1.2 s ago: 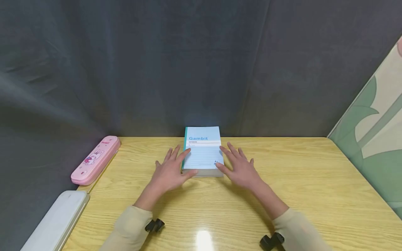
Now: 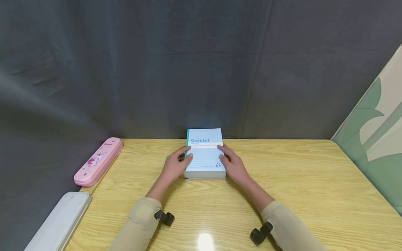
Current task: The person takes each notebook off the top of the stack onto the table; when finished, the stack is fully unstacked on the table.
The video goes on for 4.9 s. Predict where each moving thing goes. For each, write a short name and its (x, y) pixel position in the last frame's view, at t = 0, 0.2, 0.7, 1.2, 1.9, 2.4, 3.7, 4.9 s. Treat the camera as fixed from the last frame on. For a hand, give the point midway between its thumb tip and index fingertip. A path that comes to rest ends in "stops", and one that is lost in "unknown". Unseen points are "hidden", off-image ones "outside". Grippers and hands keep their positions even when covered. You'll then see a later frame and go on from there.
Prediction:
light blue notebook: (205, 149) (205, 149) (204, 149) (204, 149) (202, 149) (201, 149) (190, 150) (169, 151)
left hand: (196, 151) (196, 150) (195, 150) (194, 150) (191, 150) (189, 149) (177, 150) (156, 153)

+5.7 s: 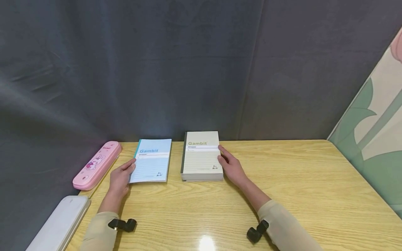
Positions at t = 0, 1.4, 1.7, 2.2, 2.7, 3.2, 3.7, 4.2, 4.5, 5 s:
light blue notebook: (152, 160) (137, 165) (133, 165) (132, 166) stops
left hand: (139, 161) (123, 166) (120, 166) (119, 166) (116, 165) (125, 159) (142, 156) (158, 155) (168, 157) (181, 154)

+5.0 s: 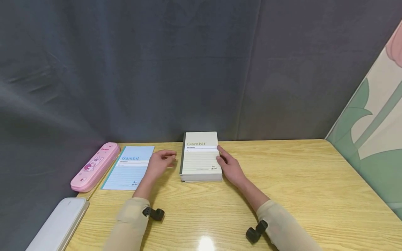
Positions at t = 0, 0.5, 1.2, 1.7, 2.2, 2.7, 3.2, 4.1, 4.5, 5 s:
beige notebook with dark spine: (201, 153) (201, 153) (200, 152) (199, 153) (196, 154) (189, 154) (182, 156) (171, 159) (166, 161) (163, 165)
left hand: (180, 155) (189, 152) (190, 153) (189, 153) (186, 153) (179, 154) (172, 155) (160, 159) (156, 161) (154, 165)

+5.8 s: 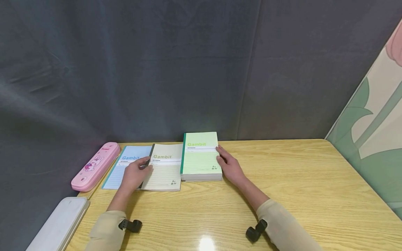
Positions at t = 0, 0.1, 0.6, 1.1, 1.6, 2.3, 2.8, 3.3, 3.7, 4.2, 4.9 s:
left hand: (155, 161) (154, 161) (157, 157) (169, 156) (181, 154) (191, 152) stops

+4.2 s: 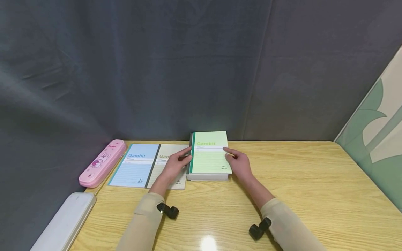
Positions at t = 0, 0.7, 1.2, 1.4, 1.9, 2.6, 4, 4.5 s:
light green notebook: (210, 151) (214, 153) (218, 152) (221, 152) (227, 152) (236, 153) (246, 155) (247, 157)
right hand: (230, 151) (233, 151) (236, 151) (239, 151) (246, 151) (254, 153) (265, 154) (266, 155)

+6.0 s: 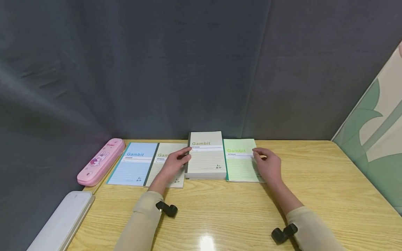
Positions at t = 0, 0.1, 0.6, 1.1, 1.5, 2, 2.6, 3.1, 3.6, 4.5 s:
beige notebook with dark spine: (205, 152) (205, 152) (205, 152) (205, 152) (205, 152) (206, 152) (209, 152) (212, 152) (216, 152) (230, 152)
right hand: (259, 151) (255, 151) (238, 153) (230, 151) (225, 150) (225, 150) (229, 150) (231, 150) (234, 151) (248, 152)

